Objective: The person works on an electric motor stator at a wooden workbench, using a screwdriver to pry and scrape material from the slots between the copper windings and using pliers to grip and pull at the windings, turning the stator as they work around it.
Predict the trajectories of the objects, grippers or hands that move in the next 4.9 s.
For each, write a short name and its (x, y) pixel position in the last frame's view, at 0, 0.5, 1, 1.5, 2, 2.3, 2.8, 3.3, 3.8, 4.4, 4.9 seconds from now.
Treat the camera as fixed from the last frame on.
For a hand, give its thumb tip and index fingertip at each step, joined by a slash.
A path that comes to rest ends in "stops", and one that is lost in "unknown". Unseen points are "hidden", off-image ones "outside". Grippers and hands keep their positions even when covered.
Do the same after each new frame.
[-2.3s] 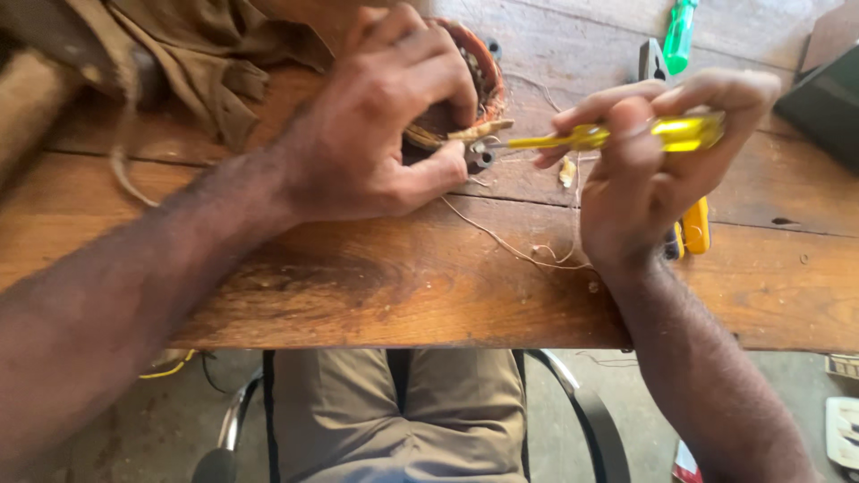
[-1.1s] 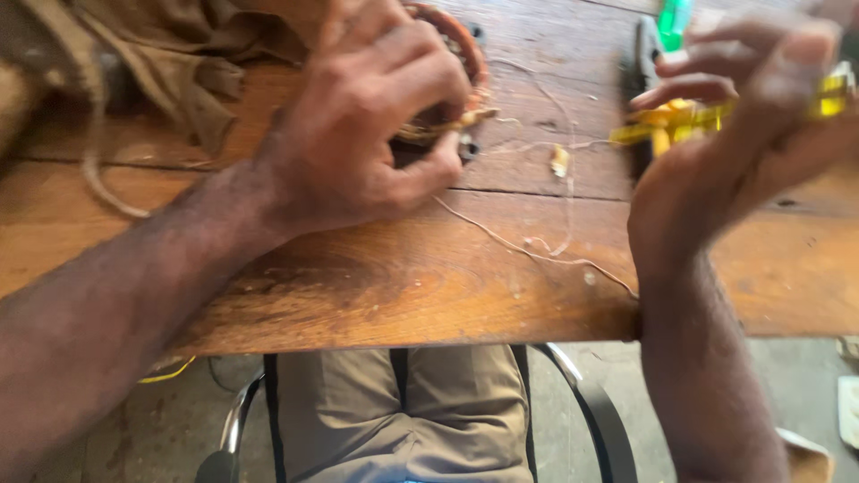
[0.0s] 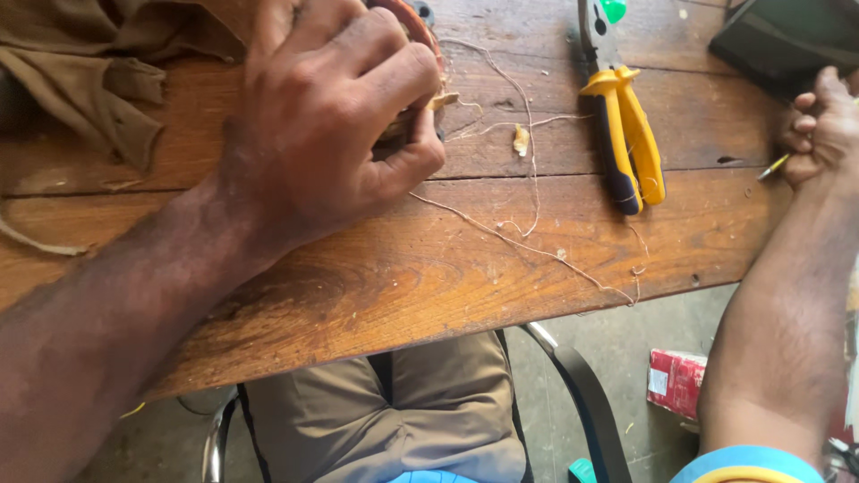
yellow screwdriver: (778, 164) (777, 161) (775, 161) (775, 159) (774, 162) (847, 82) hidden hidden hidden hidden hidden
left hand: (411, 118)/(410, 97) (390, 117)/(401, 106) (392, 115)/(399, 106) (395, 115)/(402, 105) (394, 102)/(380, 98) (395, 120)/(383, 109) (377, 123)/(380, 108) (375, 122)/(385, 110) (392, 136)/(409, 127) (382, 133)/(405, 124) (380, 142)/(406, 134)
right hand: (840, 65)/(827, 73) (835, 67)/(825, 75) (842, 75)/outside (837, 76)/(847, 60) (850, 80)/(850, 76) (828, 66)/(847, 39) (830, 78)/(798, 66) (847, 99)/(817, 88) (816, 93)/(794, 82) outside/(836, 86) outside/(851, 86)

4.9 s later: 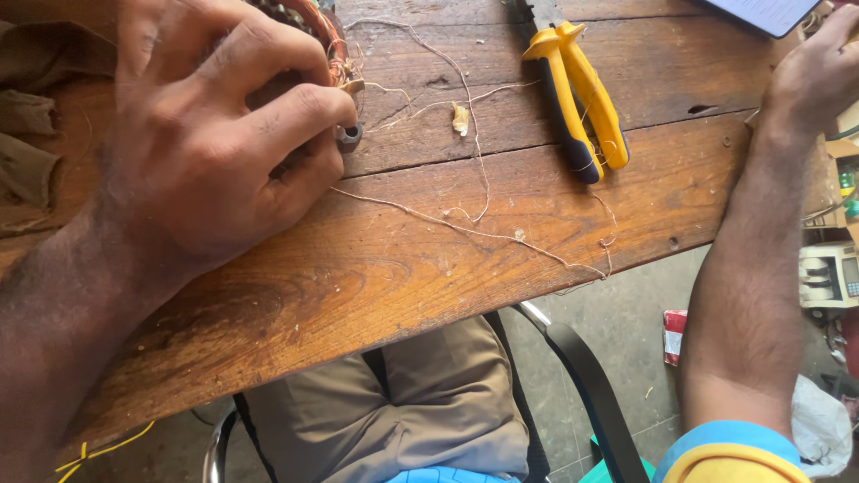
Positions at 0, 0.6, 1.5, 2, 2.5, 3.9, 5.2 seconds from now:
left hand: (298, 138)/(321, 126) (299, 124)/(317, 120) (276, 134)/(301, 128) (277, 135)/(299, 130) (285, 132)/(317, 121) (280, 124)/(266, 117) (293, 134)/(272, 106)
right hand: (856, 6)/(836, 5) (802, 12)/outside (829, 24)/(804, 13) (824, 17)/(797, 23) (815, 10)/(798, 38) (810, 12)/(793, 41) (837, 12)/(795, 35)

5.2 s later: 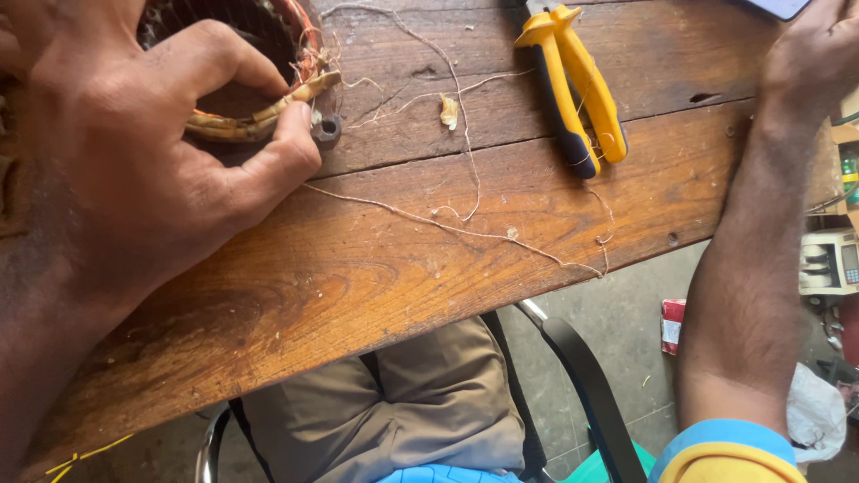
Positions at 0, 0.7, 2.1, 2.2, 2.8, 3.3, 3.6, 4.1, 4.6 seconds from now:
left hand: (268, 130)/(243, 100) (262, 129)/(237, 111) (254, 118)/(237, 101) (258, 115)/(239, 101) (264, 111)/(235, 98) (268, 118)/(263, 115) (264, 123)/(248, 112) (231, 104)/(226, 112) (243, 100)/(233, 102)
right hand: outside/(801, 16) (839, 1)/(820, 8) (831, 5)/(804, 6) (831, 3)/(812, 2) outside/(817, 3) outside outside/(822, 1) outside/(815, 5) (840, 1)/outside

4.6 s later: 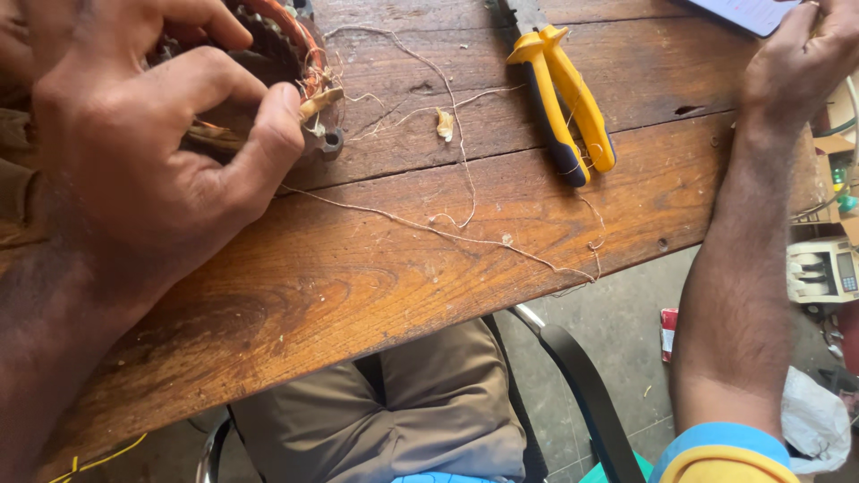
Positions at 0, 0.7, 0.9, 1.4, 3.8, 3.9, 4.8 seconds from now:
left hand: (252, 115)/(243, 117) (247, 134)/(247, 122) (252, 133)/(248, 119) (253, 126)/(243, 125) (274, 133)/(287, 122) (274, 127)/(285, 122) (282, 129)/(289, 122)
right hand: (815, 20)/(789, 17) (818, 11)/(793, 25) (779, 8)/(757, 2) (758, 15)/outside (805, 15)/outside (809, 13)/outside (821, 17)/(806, 3)

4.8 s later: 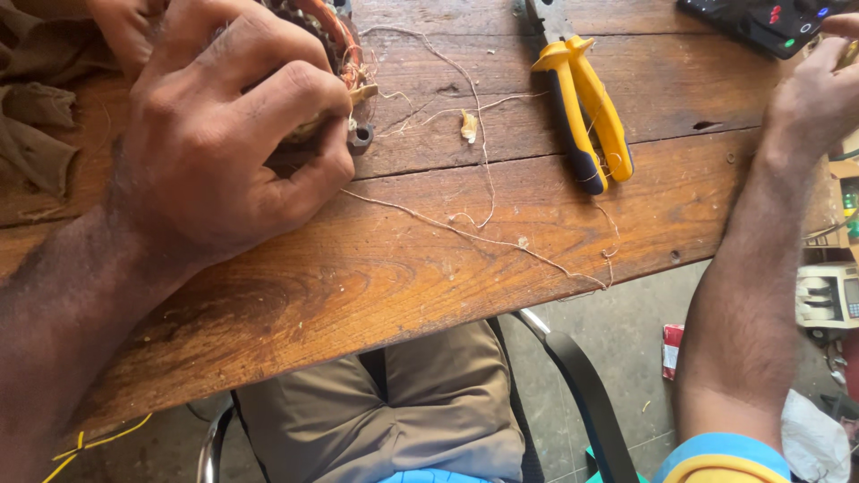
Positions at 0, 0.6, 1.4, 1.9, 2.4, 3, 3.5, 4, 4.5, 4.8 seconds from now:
yellow screwdriver: (846, 54) (849, 51) (827, 58) hidden hidden (465, 27) (451, 24) (429, 43) (404, 59) (439, 47)
left hand: (314, 122)/(321, 115) (322, 120)/(313, 108) (312, 115)/(283, 113) (311, 114)/(292, 110) (298, 113)/(298, 102) (325, 127)/(301, 100) (326, 130)/(301, 104) (328, 123)/(301, 115) (339, 136)/(306, 108) (331, 130)/(301, 111)
right hand: (841, 43)/(826, 28) (840, 55)/(845, 16) (821, 50)/(811, 16) (824, 41)/(813, 5) unknown

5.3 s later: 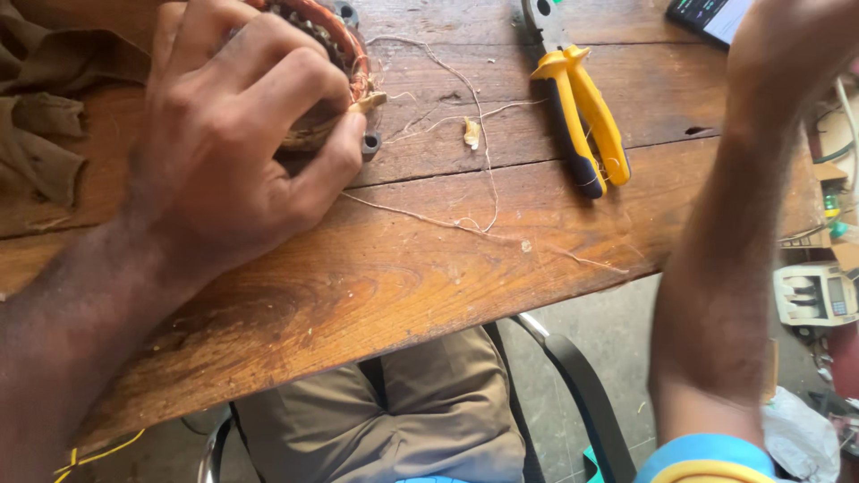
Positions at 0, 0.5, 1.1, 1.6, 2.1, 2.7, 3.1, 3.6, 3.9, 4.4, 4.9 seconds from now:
yellow screwdriver: hidden hidden (840, 62) (825, 60) (823, 60) (801, 61) (794, 58) (771, 59) (785, 60) stops
left hand: (334, 115)/(319, 117) (318, 118)/(304, 123) (333, 127)/(322, 120) (316, 119)/(305, 119) (332, 117)/(324, 104) (335, 144)/(319, 115) (332, 140)/(316, 110) (336, 142)/(316, 112) (332, 140)/(308, 112) (336, 133)/(302, 119) (338, 132)/(311, 112)
right hand: (808, 4)/outside (770, 32)/outside (835, 61)/(820, 40) (822, 56)/(811, 38) (818, 62)/(812, 40) (792, 75)/(791, 43) (783, 78)/(786, 37) (768, 67)/(765, 25) (778, 74)/(780, 29) (780, 72)/(786, 33) (776, 66)/(775, 27)

